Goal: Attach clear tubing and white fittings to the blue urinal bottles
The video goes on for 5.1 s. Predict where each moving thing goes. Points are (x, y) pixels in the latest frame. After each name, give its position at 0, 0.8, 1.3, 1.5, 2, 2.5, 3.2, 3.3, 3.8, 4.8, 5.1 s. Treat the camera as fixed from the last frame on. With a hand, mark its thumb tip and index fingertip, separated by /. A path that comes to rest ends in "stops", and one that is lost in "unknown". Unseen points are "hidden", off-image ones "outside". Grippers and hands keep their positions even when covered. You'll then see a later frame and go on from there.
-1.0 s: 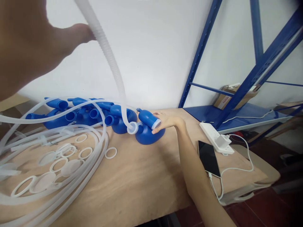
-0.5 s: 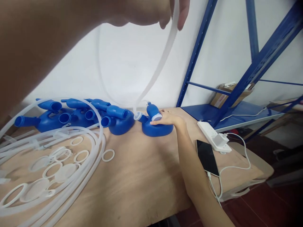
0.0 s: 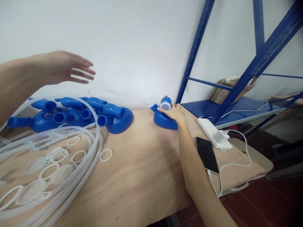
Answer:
blue urinal bottle with white fittings: (160, 122) (171, 118) stops
clear corrugated tube: (151, 70) (137, 100) stops
blue urinal bottle: (119, 122) (119, 122) (116, 123) (118, 124) (119, 128) (125, 136) (125, 141) (124, 142) (122, 143) (118, 144) (110, 148)
white plastic ring: (106, 154) (108, 155) (111, 151) (104, 125) (102, 124) (105, 130) (106, 131) (106, 131) (107, 132) (102, 130) (102, 130)
white plastic ring: (79, 157) (79, 157) (79, 157) (79, 157) (79, 157) (79, 157) (79, 157) (79, 157) hidden hidden (106, 131)
blue funnel adapter: (114, 111) (114, 111) (114, 111) (112, 110) (116, 114) (125, 120) (126, 126) (127, 127) (124, 127) (122, 128) (124, 126)
left hand: (88, 65)/(91, 67) (101, 159)/(112, 152) (110, 157)/(113, 149) (106, 132)/(102, 132) (108, 129)/(104, 131) (116, 136)/(107, 137) (118, 128)/(112, 108) (120, 135)/(116, 110) (119, 134)/(117, 112) unknown

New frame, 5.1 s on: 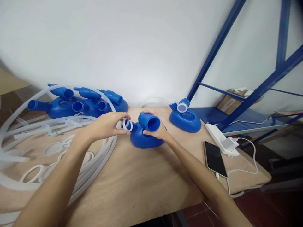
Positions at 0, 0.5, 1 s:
white plastic ring: (128, 125) (149, 124) (143, 122)
blue funnel adapter: (149, 122) (150, 125) (151, 128)
left hand: (133, 130)/(130, 120) (150, 136)/(152, 116) (144, 128)/(146, 112)
right hand: (140, 134)/(143, 113) (139, 137)/(140, 117) (154, 152)/(144, 104)

